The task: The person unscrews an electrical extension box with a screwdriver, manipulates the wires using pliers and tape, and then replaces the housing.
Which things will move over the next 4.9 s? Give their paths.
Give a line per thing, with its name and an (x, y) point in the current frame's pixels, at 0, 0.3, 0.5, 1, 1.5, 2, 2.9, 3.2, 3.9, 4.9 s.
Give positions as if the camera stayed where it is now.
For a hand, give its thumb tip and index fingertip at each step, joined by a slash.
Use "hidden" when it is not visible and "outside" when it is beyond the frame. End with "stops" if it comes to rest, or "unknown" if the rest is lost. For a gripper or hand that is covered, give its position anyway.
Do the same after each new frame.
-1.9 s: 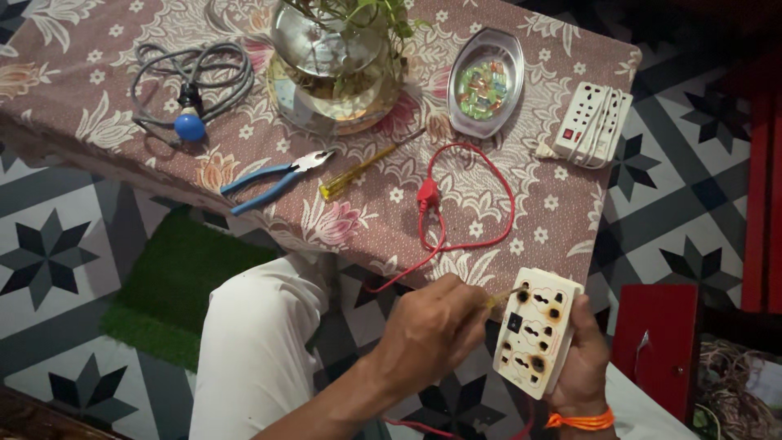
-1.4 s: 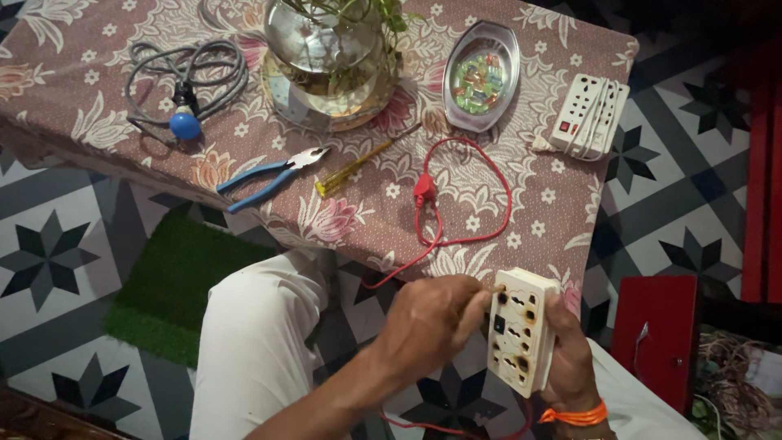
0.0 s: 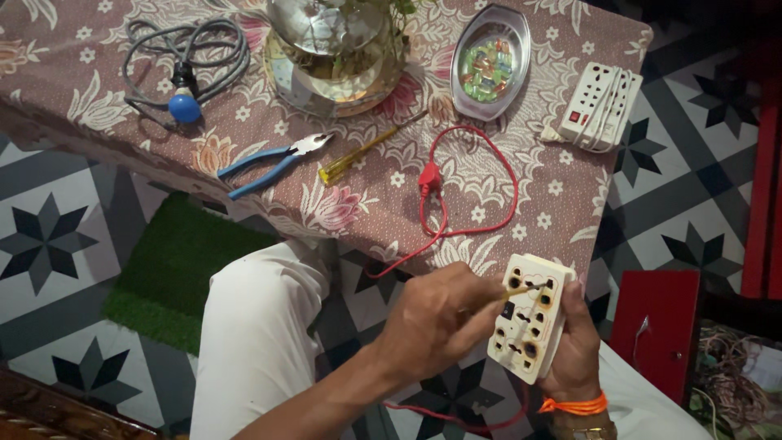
white extension box with scorched sockets and red cord: (530, 318) (522, 319) (520, 319) (517, 320) (520, 315) (515, 314) (524, 313) (526, 314) (519, 321) (521, 319)
left hand: (498, 313)/(498, 295) (503, 317)/(502, 298) (508, 308)/(502, 294) (497, 302)/(491, 295) (491, 317)/(505, 295) (491, 306)/(493, 293) (497, 327)/(507, 308) (500, 326)/(507, 306) (482, 313)/(492, 294) (477, 308)/(497, 290)
right hand: (579, 282)/(529, 265) (564, 284)/(513, 272) (559, 286)/(508, 277) (559, 286)/(508, 274) (560, 284)/(512, 272) (553, 281)/(506, 273) (567, 281)/(521, 267) (574, 281)/(521, 264) (569, 287)/(518, 270) (572, 286)/(524, 268)

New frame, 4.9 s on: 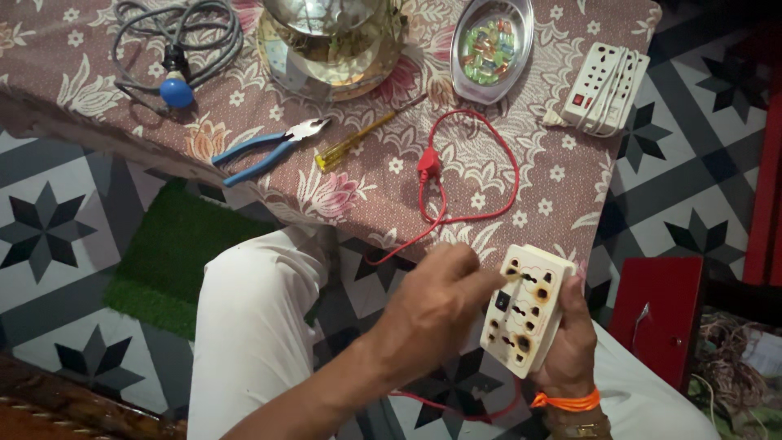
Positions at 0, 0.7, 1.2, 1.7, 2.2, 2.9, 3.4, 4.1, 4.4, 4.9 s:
white extension box with scorched sockets and red cord: (527, 310) (531, 308) (624, 364) (594, 338) (578, 325) (578, 316) (574, 322) (584, 310) (582, 311) (573, 313)
small yellow tester screwdriver: (502, 279) (504, 278) (451, 271) (479, 303) (540, 360) (534, 329) (510, 324) (505, 339) (503, 333) (487, 314)
left hand: (483, 300)/(505, 282) (489, 300)/(505, 284) (443, 287)/(439, 263) (479, 325)/(475, 294) (543, 389)/(544, 351) (536, 375)/(532, 341) (530, 342)/(524, 310) (517, 350)/(514, 333) (513, 345)/(513, 326) (495, 328)/(493, 317)
right hand: (580, 278)/(531, 259) (585, 282)/(535, 259) (652, 311)/(578, 277) (682, 316)/(588, 268) (662, 302)/(580, 261) (658, 298)/(585, 261) (653, 298)/(578, 261) (663, 294)/(583, 252) (659, 295)/(582, 251) (650, 297)/(579, 255)

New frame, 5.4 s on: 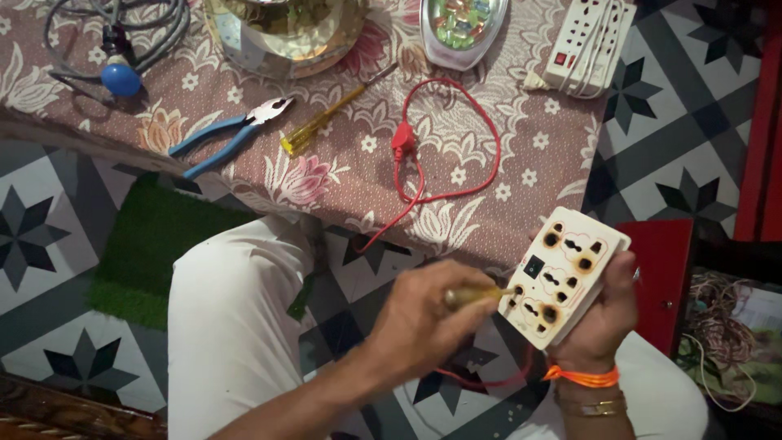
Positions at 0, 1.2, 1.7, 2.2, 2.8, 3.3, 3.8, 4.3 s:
white extension box with scorched sockets and red cord: (563, 277) (548, 286) (535, 301) (531, 302) (539, 311) (537, 306) (538, 308) (536, 313)
small yellow tester screwdriver: (479, 295) (513, 316) (507, 313) (522, 339) (493, 271) (490, 265) (493, 273) (492, 276)
left hand: (493, 304)/(491, 284) (485, 347)/(494, 331) (470, 343)/(512, 310) (489, 366)/(523, 340) (459, 305)/(499, 265) (459, 303)/(487, 264) (455, 310)/(492, 271) (453, 306)/(488, 273)
right hand: (635, 256)/(574, 221) (604, 237)/(538, 237) (554, 242)/(508, 259) (549, 241)/(504, 262) (550, 249)/(503, 273) (547, 249)/(503, 280) (543, 249)/(497, 283) (541, 249)/(492, 262)

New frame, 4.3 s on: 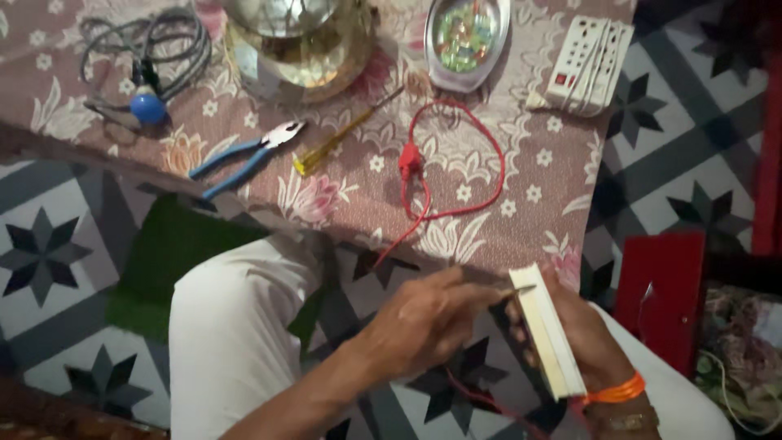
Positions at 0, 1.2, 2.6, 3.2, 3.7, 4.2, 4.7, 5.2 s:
white extension box with scorched sockets and red cord: (547, 331) (540, 331) (540, 329) (542, 325) (536, 323) (550, 329) (566, 305) (543, 282)
small yellow tester screwdriver: (500, 295) (492, 297) (528, 367) (502, 314) (533, 371) (445, 260) (527, 352) (484, 282)
left hand: (463, 325)/(495, 292) (457, 328)/(489, 300) (492, 389)/(532, 374) (454, 355)/(489, 323) (488, 397)/(528, 373) (445, 277)/(453, 249) (496, 376)/(516, 357) (476, 311)/(491, 291)
right hand: (548, 267)/(501, 281) (547, 272)/(501, 290) (543, 260)/(508, 289) (549, 264)/(510, 297) (549, 265)/(508, 289) (553, 262)/(509, 276) (636, 256)/(517, 244) (583, 252)/(549, 243)

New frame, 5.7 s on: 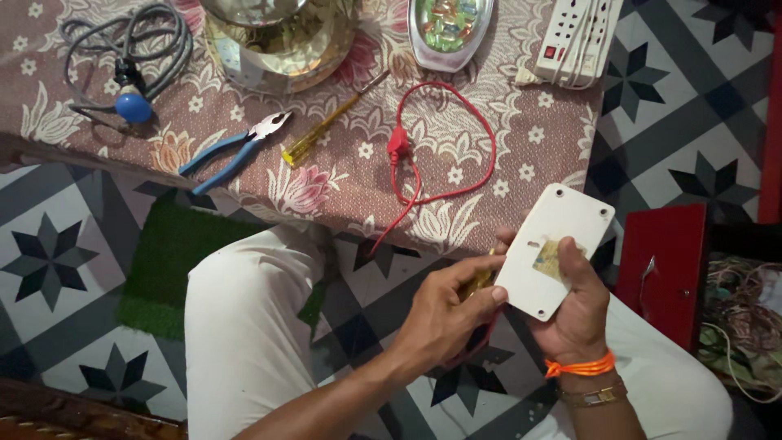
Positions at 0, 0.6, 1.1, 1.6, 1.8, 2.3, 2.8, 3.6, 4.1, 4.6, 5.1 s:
white extension box with scorched sockets and red cord: (553, 252) (593, 240) (586, 239) (547, 244) (549, 244) (537, 249) (529, 250) (526, 247) (564, 233) (551, 234) (541, 237)
small yellow tester screwdriver: (478, 281) (482, 288) (487, 289) (485, 289) (481, 293) (481, 296) (486, 292) (488, 285) (486, 289) (500, 305) (506, 302)
left hand: (503, 292)/(509, 265) (482, 300)/(487, 276) (478, 306)/(487, 282) (473, 312)/(483, 300) (469, 295)/(474, 306) (469, 301)/(477, 304) (479, 318)/(480, 304) (470, 315)/(488, 281) (478, 301)/(477, 291) (498, 313)/(502, 302) (500, 318)/(503, 302)
right hand: (573, 238)/(538, 216) (638, 247)/(578, 208) (618, 247)/(571, 210) (556, 248)/(523, 236) (559, 249)/(527, 234) (538, 255)/(515, 239) (529, 256)/(514, 236) (523, 256)/(509, 233) (576, 234)/(546, 216) (593, 230)/(539, 209) (571, 233)/(523, 226)

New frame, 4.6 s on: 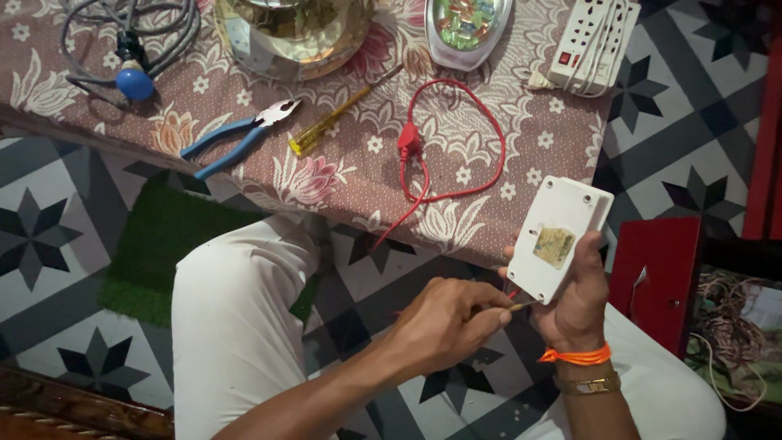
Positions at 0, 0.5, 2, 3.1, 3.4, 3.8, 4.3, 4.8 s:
white extension box with scorched sockets and red cord: (558, 240) (547, 242) (531, 245) (538, 253) (526, 267) (529, 268) (517, 274) (520, 277)
small yellow tester screwdriver: (506, 309) (512, 306) (506, 301) (475, 252) (465, 240) stops
left hand: (505, 317)/(507, 306) (506, 323)/(509, 307) (492, 326)/(498, 312) (468, 265)/(470, 250) (463, 249)/(466, 235) (462, 249)/(464, 239) (458, 246)/(459, 242) (459, 248)/(461, 246)
right hand: (602, 239)/(546, 214) (580, 240)/(528, 230) (552, 237)/(514, 237) (577, 239)/(524, 223) (553, 256)/(515, 228) (556, 257)/(520, 225) (529, 265)/(507, 237) (504, 275)/(505, 239)

